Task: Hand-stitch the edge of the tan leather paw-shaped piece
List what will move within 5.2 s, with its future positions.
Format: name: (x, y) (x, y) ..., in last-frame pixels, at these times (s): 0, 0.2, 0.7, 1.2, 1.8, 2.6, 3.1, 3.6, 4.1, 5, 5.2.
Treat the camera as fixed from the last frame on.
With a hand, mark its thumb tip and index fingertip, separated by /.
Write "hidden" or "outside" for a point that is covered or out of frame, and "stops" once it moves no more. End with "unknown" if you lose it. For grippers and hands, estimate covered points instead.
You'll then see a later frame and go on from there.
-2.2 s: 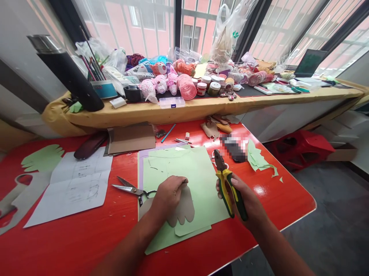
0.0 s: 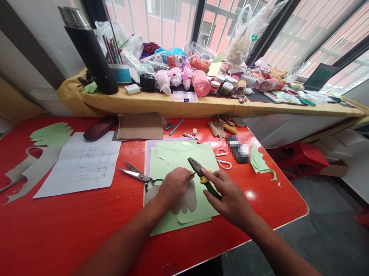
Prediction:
yellow-green handled pliers: (204, 178) (200, 180) (198, 179) (200, 181) (209, 174) (212, 166) (216, 169) stops
tan leather paw-shaped piece: (183, 200) (184, 199) (183, 199) (183, 200) (184, 199) (184, 196) (182, 197) (179, 192) (185, 195) (189, 195) (188, 195)
thin dark metal hole punch: (192, 175) hidden hidden hidden (194, 173) (187, 168) (184, 167) (176, 157) stops
left hand: (189, 175)/(193, 179) (188, 175)/(194, 177) (188, 175)/(194, 178) (189, 175)/(194, 177) (188, 175)/(194, 177) (189, 169)/(190, 171) (187, 169)/(188, 168) (173, 160)/(170, 148) (184, 174)/(186, 174) (189, 176)/(184, 179) (191, 176)/(189, 179)
right hand: (207, 190)/(201, 168) (204, 192)/(197, 171) (206, 189)/(198, 166) (204, 192)/(197, 171) (209, 186)/(204, 167) (211, 173)/(208, 166) (188, 181)/(189, 183) (192, 176)/(189, 179) (191, 177)/(187, 179) (193, 180)/(190, 181) (193, 182)/(195, 182)

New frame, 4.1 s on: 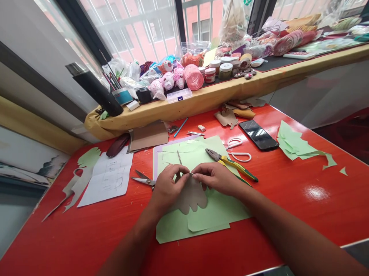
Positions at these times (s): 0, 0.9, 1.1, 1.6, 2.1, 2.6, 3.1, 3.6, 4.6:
left hand: (187, 174)/(189, 174) (190, 176)/(186, 179) (191, 176)/(192, 179) (193, 179)/(190, 180) (193, 178)/(194, 174) (193, 175)/(192, 176) (192, 176)/(190, 178) (191, 174)/(188, 176) (191, 179)/(188, 179)

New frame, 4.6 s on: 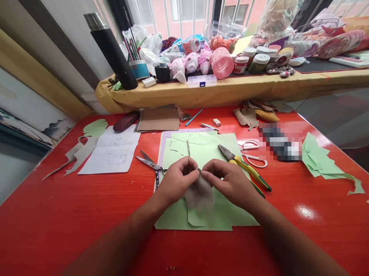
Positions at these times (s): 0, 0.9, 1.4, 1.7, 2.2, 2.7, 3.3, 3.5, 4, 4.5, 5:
tan leather paw-shaped piece: (199, 195) (200, 193) (198, 198) (184, 211) (189, 207) (189, 208) (192, 205) (194, 203) (195, 201) (183, 196) (180, 194)
thin dark metal hole punch: (189, 148) (189, 148) (189, 148) (189, 148) (189, 148) (185, 146) (194, 135) stops
silver metal rod tool: (209, 126) (209, 126) (209, 126) (209, 126) (209, 126) (209, 126) (209, 126) (209, 126) (209, 126) (211, 128) (196, 166)
left hand: (202, 172)/(197, 172) (197, 173)/(195, 175) (197, 172)/(195, 174) (190, 178)/(189, 180) (189, 181)/(190, 182) (189, 181)/(190, 184) (189, 181)/(190, 185) (188, 182)/(190, 186) (189, 182)/(190, 187) (187, 169)/(186, 175) (186, 167)/(184, 169)
right hand: (202, 172)/(204, 178) (199, 170)/(202, 175) (198, 169)/(203, 175) (194, 179)/(196, 183) (187, 150)/(194, 152) (188, 148)/(190, 151) (199, 131)/(200, 133) (212, 124)/(212, 125) (216, 127)/(215, 128) (213, 134)/(215, 137) (201, 171)/(200, 171)

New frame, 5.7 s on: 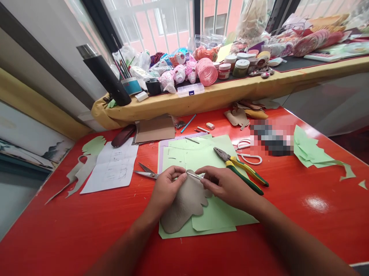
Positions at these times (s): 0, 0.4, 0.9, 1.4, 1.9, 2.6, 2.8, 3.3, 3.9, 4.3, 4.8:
right hand: (203, 181)/(195, 175) (199, 183)/(195, 180) (199, 180)/(199, 181) (199, 181)/(199, 182) (199, 182)/(197, 181) (197, 178)/(196, 181) (196, 178)/(196, 182) (200, 176)/(198, 178) (200, 173)/(198, 177) stops

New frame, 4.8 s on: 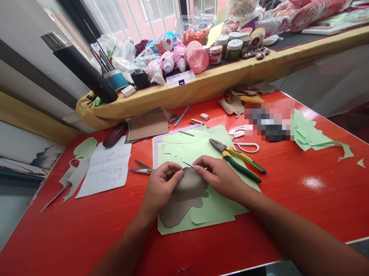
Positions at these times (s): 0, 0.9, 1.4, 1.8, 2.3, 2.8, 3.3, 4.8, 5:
silver metal rod tool: (189, 165) (189, 167) (188, 170) (189, 171) (189, 172) (188, 171) (188, 172) (184, 174) (185, 175)
left hand: (185, 170)/(182, 171) (183, 168)/(178, 169) (183, 167)/(179, 168) (185, 169)/(181, 170) (183, 170)/(183, 172) (182, 171)/(182, 172) (181, 172)/(182, 172) (182, 167)/(180, 171) (179, 167)/(177, 170)
right hand: (194, 166)/(194, 171) (194, 171)/(195, 175) (193, 174)/(194, 178) (193, 175)/(194, 177) (192, 175)/(193, 178) (192, 173)/(190, 175) (192, 171)/(194, 181) (190, 177)/(190, 180) (190, 178)/(191, 180)

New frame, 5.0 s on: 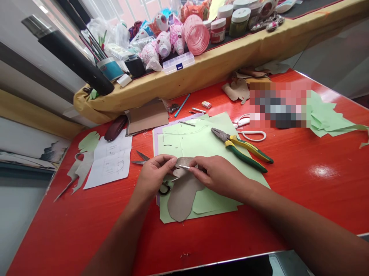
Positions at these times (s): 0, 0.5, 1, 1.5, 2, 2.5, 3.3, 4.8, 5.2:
tan leather paw-shaped piece: (184, 190) (182, 192) (181, 193) (182, 196) (183, 195) (183, 193) (182, 189) (192, 197) (195, 196)
silver metal rod tool: (185, 166) (184, 167) (183, 168) (185, 170) (184, 170) (184, 166) (184, 158) (184, 174) (183, 166)
left hand: (178, 158)/(177, 161) (176, 163)/(177, 162) (178, 165)/(178, 165) (177, 170)/(180, 171) (178, 169)/(182, 168) (180, 162)/(180, 160) (175, 164)/(177, 162) (180, 166)/(188, 163) (180, 167)/(181, 168)
right hand: (191, 169)/(192, 172) (190, 169)/(190, 171) (189, 170)/(189, 175) (189, 173)/(192, 175) (189, 171)/(189, 176) (189, 167)/(190, 172) (189, 160)/(192, 168) (185, 173)/(190, 182) (185, 167)/(190, 176)

